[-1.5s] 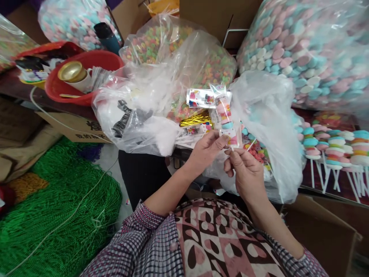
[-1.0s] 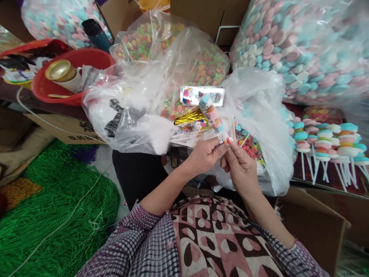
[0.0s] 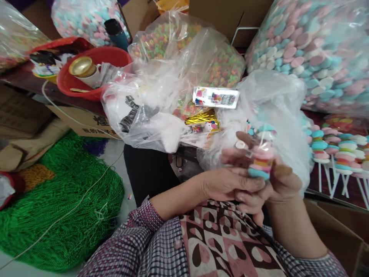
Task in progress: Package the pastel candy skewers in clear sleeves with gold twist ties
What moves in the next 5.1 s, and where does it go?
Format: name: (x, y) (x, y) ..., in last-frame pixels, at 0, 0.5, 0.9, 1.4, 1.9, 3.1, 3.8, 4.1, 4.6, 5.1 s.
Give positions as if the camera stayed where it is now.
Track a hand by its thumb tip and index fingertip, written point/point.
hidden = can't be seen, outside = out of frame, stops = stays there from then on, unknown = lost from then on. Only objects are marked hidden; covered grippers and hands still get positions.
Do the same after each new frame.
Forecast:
pastel candy skewer in a clear printed sleeve: (262, 158) (252, 139) (210, 118) (176, 108) (179, 110) (187, 109) (197, 110) (203, 113) (216, 116) (220, 116)
gold twist tie: hidden hidden hidden hidden hidden (204, 119) (198, 123) (205, 125) (212, 132) (215, 133)
left hand: (268, 179)/(252, 192) (244, 153)/(243, 164) (209, 128)/(206, 135) (181, 116)/(185, 127) (185, 116)/(188, 127) (191, 116)/(193, 127) (202, 121)/(200, 129) unknown
right hand: (283, 165)/(238, 139) (241, 145)/(240, 143) (212, 116)/(210, 120) (206, 115)/(206, 119) (203, 115)/(202, 119) (210, 116)/(206, 118) (209, 122)/(203, 120) (209, 128)/(203, 129) (211, 131)/(211, 134) (216, 130)/(215, 134)

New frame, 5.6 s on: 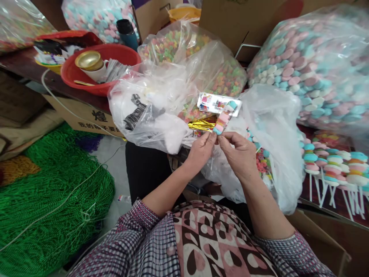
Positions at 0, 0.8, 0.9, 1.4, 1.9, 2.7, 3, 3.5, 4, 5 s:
pastel candy skewer in a clear printed sleeve: (223, 122) (216, 128) (225, 159) (265, 197) (318, 263) hidden hidden hidden hidden hidden
gold twist tie: (218, 135) (228, 145) (240, 135) hidden hidden hidden hidden hidden hidden hidden
clear printed sleeve: hidden hidden hidden hidden (203, 134) (220, 140) (232, 148) (219, 119) (237, 138) (256, 158)
left hand: (220, 134)/(215, 141) (200, 119)/(220, 149) (218, 130)/(220, 161) (257, 190)/(267, 189) (205, 132)/(199, 130) (225, 136)/(219, 140) (231, 147)/(229, 150) (216, 125)/(217, 115) (233, 145)/(226, 147) (250, 165)/(240, 164)
right hand: (221, 136)/(217, 138) (225, 142)/(225, 146) (230, 139)/(230, 143) (255, 172)/(255, 172) (328, 262)/(329, 263) (253, 157)/(247, 148) (234, 150)/(232, 142) (230, 123)/(229, 118) (240, 136)/(241, 137) (262, 160)/(258, 171)

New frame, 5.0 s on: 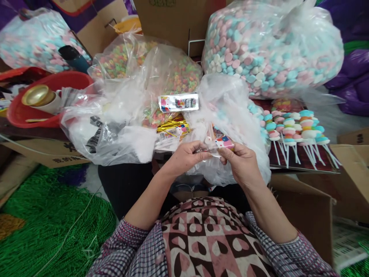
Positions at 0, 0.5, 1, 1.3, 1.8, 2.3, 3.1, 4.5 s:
clear printed sleeve: (217, 145) (220, 151) (231, 150) (235, 146) (218, 135) (215, 132) (212, 139) (214, 143)
pastel candy skewer: hidden hidden hidden hidden hidden hidden (244, 145) (232, 153)
left hand: (212, 154)/(207, 154) (213, 150)/(203, 162) (227, 149)/(222, 157) (230, 146)/(226, 151) (212, 136)/(209, 138) (210, 134)/(207, 136) (205, 136)/(206, 138) (206, 139)/(207, 140)
right hand: (220, 146)/(222, 156) (230, 141)/(226, 150) (240, 140)/(243, 160) (272, 143)/(260, 148) (284, 150)/(281, 152) (306, 153)/(300, 153) (271, 159)/(265, 156) (256, 163)/(254, 170)

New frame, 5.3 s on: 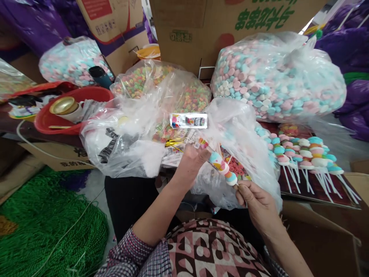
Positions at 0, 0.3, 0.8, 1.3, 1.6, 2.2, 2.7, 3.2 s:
clear printed sleeve: (202, 145) (191, 143) (203, 132) (200, 147) (203, 148) (190, 150) (203, 140) (211, 135)
pastel candy skewer: (223, 168) (211, 163) (213, 157) (208, 161) (210, 161) (200, 161) (208, 148) (210, 149)
left hand: (209, 148)/(210, 135) (213, 151)/(213, 148) (209, 160)/(215, 140) (205, 145)/(209, 146) (210, 149)/(214, 152) (195, 143)/(203, 147) (218, 158)/(218, 150) (213, 161)/(214, 159)
right hand: (240, 185)/(233, 187) (227, 181)/(221, 186) (222, 175)/(217, 181) (220, 177)/(215, 185) (218, 180)/(213, 179) (212, 177)/(207, 181) (217, 171)/(212, 164) (218, 152)/(215, 151)

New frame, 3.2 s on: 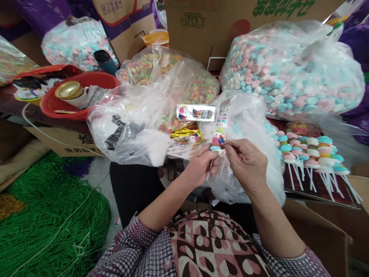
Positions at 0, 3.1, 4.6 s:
clear printed sleeve: (220, 127) (201, 136) (216, 138)
pastel candy skewer: (218, 141) (206, 143) (215, 148)
left hand: (220, 153)/(221, 151) (212, 149)/(202, 150) (217, 157)/(215, 147)
right hand: (226, 144)/(222, 143) (211, 164)/(205, 148) (221, 152)/(219, 154)

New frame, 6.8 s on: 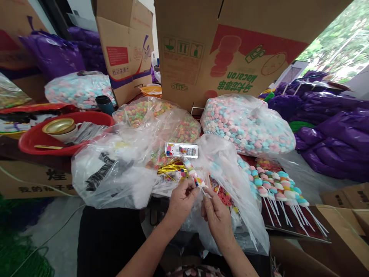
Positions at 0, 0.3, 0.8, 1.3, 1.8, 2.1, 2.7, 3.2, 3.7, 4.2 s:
clear printed sleeve: (192, 173) (191, 173) (194, 174) (192, 175) (193, 174) (180, 180) (182, 177) (183, 181) (200, 176) (200, 176)
pastel candy skewer: (196, 179) (195, 177) (197, 180) (196, 181) (195, 179) (184, 184) (185, 184) (186, 187) (202, 179) (202, 180)
left hand: (197, 187)/(195, 191) (202, 192)/(199, 195) (195, 188)/(197, 185) (193, 190)/(195, 189) (192, 179)/(190, 181) (187, 172)/(188, 176) (191, 178)/(193, 184) (190, 178)/(193, 182) (206, 192)/(203, 186) (202, 192)/(201, 192)
right hand: (205, 196)/(200, 188) (206, 199)/(201, 187) (205, 203)/(201, 190) (203, 204)/(200, 189) (205, 202)/(199, 186) (201, 208)/(196, 194) (201, 205)/(194, 194) (200, 196)/(194, 197) (203, 197)/(202, 198) (205, 199)/(203, 194)

